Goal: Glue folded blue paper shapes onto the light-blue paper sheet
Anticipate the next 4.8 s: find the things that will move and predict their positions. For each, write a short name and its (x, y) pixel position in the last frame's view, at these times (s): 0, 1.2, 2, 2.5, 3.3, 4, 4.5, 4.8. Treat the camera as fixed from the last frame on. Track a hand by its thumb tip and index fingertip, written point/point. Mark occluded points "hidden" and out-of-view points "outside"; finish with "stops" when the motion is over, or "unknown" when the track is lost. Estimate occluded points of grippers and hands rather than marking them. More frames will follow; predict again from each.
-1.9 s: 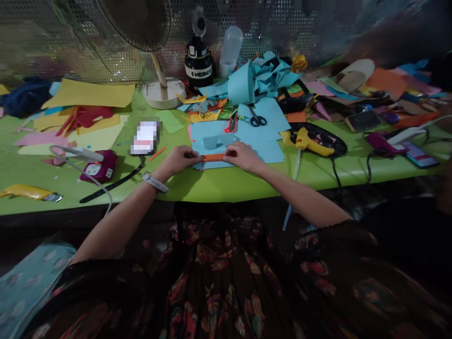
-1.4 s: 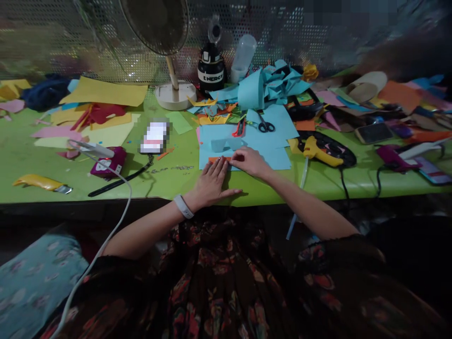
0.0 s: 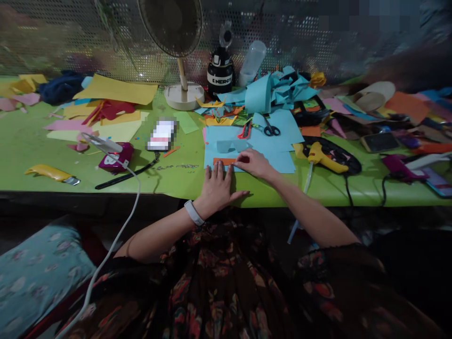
wide orange paper strip: (225, 161) (236, 162) stops
left hand: (248, 194)/(230, 165) (254, 185)/(233, 160) (258, 186)/(238, 160) (253, 182)/(238, 160) unknown

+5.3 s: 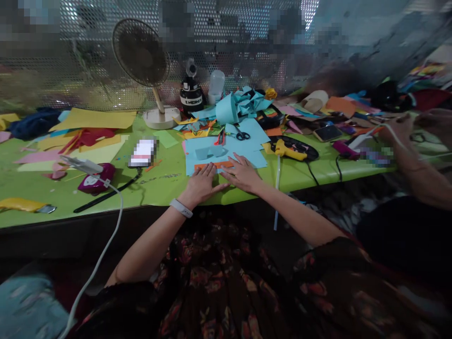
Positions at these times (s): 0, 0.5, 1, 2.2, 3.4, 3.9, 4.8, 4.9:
left hand: (228, 185)/(216, 166) (229, 187)/(216, 166) (227, 185)/(215, 166) (219, 187)/(209, 167) (218, 168)/(204, 172) (212, 171)/(200, 174) (209, 151)/(198, 159) (211, 148)/(200, 157)
right hand: (222, 174)/(221, 167) (226, 169)/(224, 160) (223, 175)/(221, 167) (212, 172)/(223, 172) (220, 170)/(231, 170) (220, 170)/(232, 171) (222, 168)/(223, 163) (222, 168)/(222, 164)

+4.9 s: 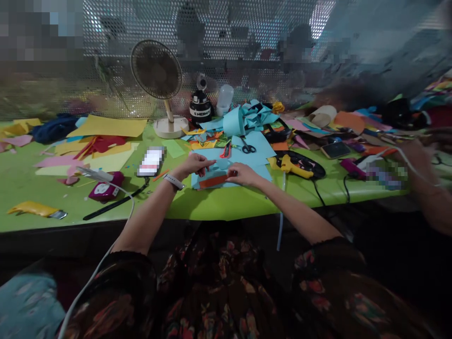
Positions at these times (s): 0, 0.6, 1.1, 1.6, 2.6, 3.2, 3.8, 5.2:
wide orange paper strip: (213, 182) (217, 176) (219, 175) (214, 174) (213, 172) (213, 172) (213, 172) hidden
red utility knife: (227, 150) (227, 150) (227, 150) (235, 151) (261, 169) (250, 176) (250, 177) (247, 180)
left hand: (217, 162)/(206, 169) (218, 163)/(215, 168) (230, 196)/(235, 176) (229, 196)/(231, 175) (229, 193)/(230, 173) unknown
right hand: (227, 181)/(228, 177) (226, 178)/(227, 178) (240, 147)/(242, 149) (233, 151)/(237, 148) (257, 169)/(258, 166) (258, 181)/(253, 176) (258, 182)/(252, 177) (254, 184)/(248, 181)

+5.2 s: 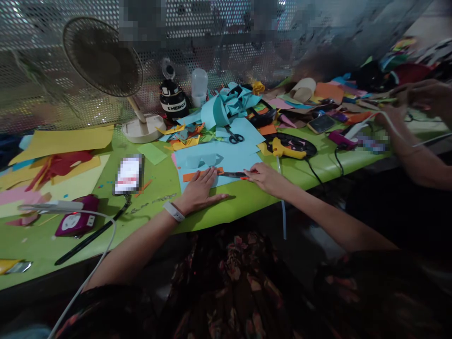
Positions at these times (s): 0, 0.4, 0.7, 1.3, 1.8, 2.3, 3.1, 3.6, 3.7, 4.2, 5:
red utility knife: (241, 175) (240, 175) (241, 172) (237, 174) (234, 175) (234, 175) (233, 175) (233, 174) (233, 175) (230, 175) (227, 177)
right hand: (248, 177)/(242, 174) (247, 178)/(240, 175) (249, 175)/(242, 171) (245, 176)/(238, 173) (244, 177)/(236, 174) (243, 177)/(235, 173) (241, 177)/(233, 174) (240, 177)/(234, 172) (241, 177)/(234, 172) (238, 177)/(231, 174) (234, 180)/(228, 177)

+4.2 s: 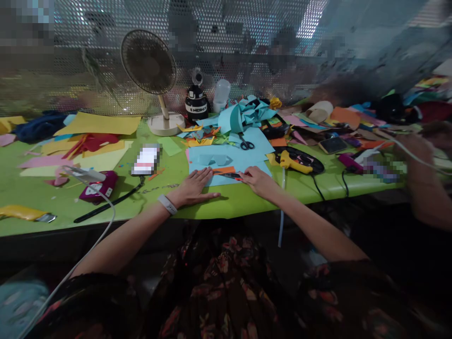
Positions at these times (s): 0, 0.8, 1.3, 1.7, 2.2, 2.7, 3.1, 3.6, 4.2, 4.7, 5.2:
red utility knife: (236, 176) (233, 177) (232, 180) (229, 178) (228, 179) (227, 179) (224, 178) stops
right hand: (243, 179)/(237, 176) (239, 181)/(234, 178) (240, 182)/(234, 179) (237, 181)/(231, 180) (233, 182)/(228, 180) (233, 182)/(228, 180) (231, 182)/(225, 179) stops

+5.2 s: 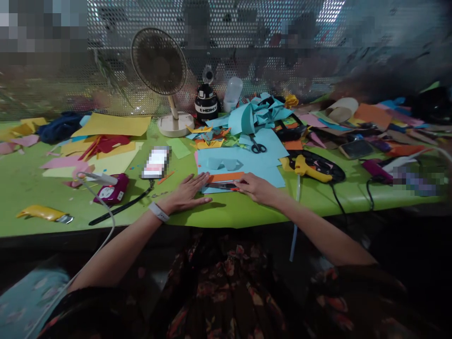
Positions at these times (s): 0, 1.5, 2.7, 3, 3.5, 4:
red utility knife: (232, 186) (257, 157) (262, 158) stops
thin orange paper sliver: hidden hidden (228, 157) (221, 153) (214, 160) (214, 178)
left hand: (210, 201)/(212, 177) (217, 161)/(218, 155) (228, 168)/(228, 157) (227, 167)/(224, 160) (211, 153)/(209, 159) (224, 175)/(222, 179)
right hand: (240, 190)/(233, 187) (244, 158)/(243, 155) (228, 147)/(229, 146) (223, 158)/(224, 156) (249, 143)/(246, 145) (256, 151)/(259, 146)

